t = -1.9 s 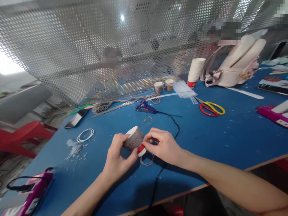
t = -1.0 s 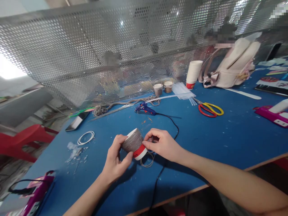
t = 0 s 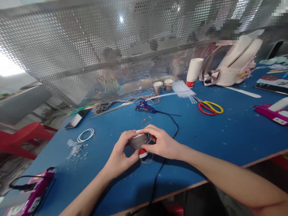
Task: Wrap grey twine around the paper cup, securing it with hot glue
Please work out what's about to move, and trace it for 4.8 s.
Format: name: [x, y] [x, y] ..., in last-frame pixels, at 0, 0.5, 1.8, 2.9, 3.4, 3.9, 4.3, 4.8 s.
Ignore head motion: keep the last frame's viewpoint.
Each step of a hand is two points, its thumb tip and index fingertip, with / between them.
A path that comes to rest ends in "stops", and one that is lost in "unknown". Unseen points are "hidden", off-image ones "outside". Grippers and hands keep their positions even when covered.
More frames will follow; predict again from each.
twine-wrapped paper cup: [140, 143] [133, 136] [134, 125] [129, 127] stops
grey twine strand: [147, 158] [146, 156] [149, 147] stops
left hand: [136, 149]/[139, 137] [132, 145]/[129, 141] [110, 127]/[110, 127] [114, 124]/[114, 123] [115, 119]/[116, 119] [99, 121]/[102, 125] [114, 125]/[113, 125] [102, 128]/[104, 138]
right hand: [144, 147]/[137, 136] [145, 144]/[141, 138] [152, 119]/[156, 125] [135, 128]/[126, 113] [145, 109]/[148, 109] [153, 110]/[150, 112] [140, 120]/[138, 121] [133, 114]/[132, 116]

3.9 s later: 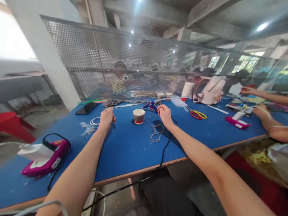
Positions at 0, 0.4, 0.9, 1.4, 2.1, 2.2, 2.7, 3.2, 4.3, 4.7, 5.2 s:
twine-wrapped paper cup: [139, 116] [139, 116] [139, 116] [139, 116] [140, 116] [139, 116] [138, 120] [139, 120] [138, 121] [142, 124] [140, 122]
grey twine strand: [157, 132] [157, 132] [157, 132] [157, 132] [157, 132] [157, 132] [157, 132] [157, 132] [154, 137] [157, 135] [154, 137]
left hand: [114, 111]/[116, 114] [129, 114]/[127, 114] [124, 111]/[124, 119] [119, 124]/[114, 124] [143, 117]/[142, 113] [141, 118]/[141, 113] [134, 119]/[136, 116] [138, 120]/[135, 117] [140, 120]/[136, 117] [143, 122]/[140, 119] [143, 123]/[140, 117]
right hand: [159, 108]/[157, 110] [150, 114]/[149, 113] [148, 105]/[148, 106] [139, 139]/[128, 135] [147, 114]/[143, 113] [147, 115]/[144, 113] [145, 116]/[139, 115] [145, 118]/[141, 118] [147, 125]/[141, 125] [148, 124]/[141, 120] [146, 124]/[144, 124]

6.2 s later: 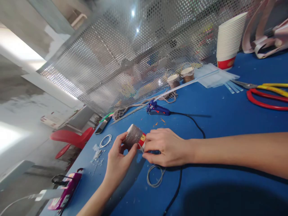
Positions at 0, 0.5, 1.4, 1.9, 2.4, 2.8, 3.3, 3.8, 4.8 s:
twine-wrapped paper cup: [135, 138] [133, 134] [133, 134] [133, 135] [129, 135] [127, 131] [128, 131] stops
blue hot glue gun: [157, 109] [156, 108] [151, 106] [146, 129] [145, 136] [149, 137] [150, 137] [151, 137] [151, 135]
left hand: [136, 144]/[132, 134] [133, 142]/[129, 131] [134, 139]/[130, 132] [135, 138]/[132, 133] [134, 137]/[132, 135] [131, 136]/[127, 134] [132, 138]/[129, 134] stops
right hand: [144, 156]/[147, 155] [168, 108]/[170, 111] [149, 115]/[150, 118] [144, 141]/[147, 133] [144, 147]/[144, 141] [145, 144]/[153, 143] [146, 145]/[155, 144] [147, 144]/[156, 144] [147, 141]/[155, 142]

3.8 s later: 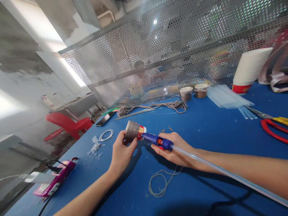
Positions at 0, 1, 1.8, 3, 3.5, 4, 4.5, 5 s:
twine-wrapped paper cup: [135, 131] [134, 132] [134, 131] [135, 131] [135, 132] [136, 132] [137, 131] [146, 137]
blue hot glue gun: [158, 142] [159, 140] [160, 137] [161, 133] [159, 139] [158, 143] [170, 123] [166, 115]
left hand: [137, 138]/[135, 133] [136, 139]/[134, 133] [136, 139]/[134, 134] [135, 140]/[133, 133] [136, 140]/[134, 134] [137, 140]/[136, 134] [137, 139]/[136, 132] [144, 145]/[145, 137]
right hand: [152, 148]/[161, 150] [153, 145]/[160, 148] [154, 144]/[160, 148] [155, 138]/[163, 145] [153, 144]/[162, 149] [153, 149]/[162, 152] [164, 130]/[171, 138] [164, 120]/[166, 120]

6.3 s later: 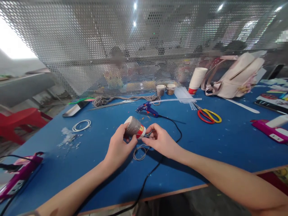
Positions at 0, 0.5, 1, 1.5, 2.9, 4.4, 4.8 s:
twine-wrapped paper cup: [135, 128] [137, 135] [139, 137] stops
left hand: [134, 135]/[133, 125] [140, 140]/[140, 131] [142, 142]/[141, 132] [141, 141]/[140, 135] [138, 141]/[137, 139] [137, 139]/[131, 141] [130, 135]/[128, 142]
right hand: [141, 139]/[147, 134] [145, 138]/[143, 141] [146, 136]/[146, 140] [145, 137]/[146, 141] [146, 136]/[147, 141] [146, 134]/[149, 139] [146, 131]/[149, 136]

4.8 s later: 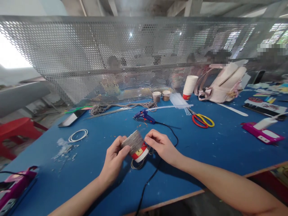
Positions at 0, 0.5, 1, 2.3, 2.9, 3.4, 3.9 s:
twine-wrapped paper cup: [136, 146] [137, 143] [138, 138] [137, 142] [137, 143] [135, 144] [134, 144]
left hand: [128, 144]/[126, 151] [125, 139]/[131, 143] [136, 146]/[135, 137] [137, 147]/[136, 139] [137, 149]/[134, 142] [136, 148]/[130, 144] [134, 147]/[128, 143]
right hand: [144, 139]/[147, 144] [138, 157]/[139, 136] [139, 153]/[140, 132] [145, 143]/[146, 146] [145, 146]/[146, 148] [144, 145]/[146, 147] [142, 147]/[144, 141]

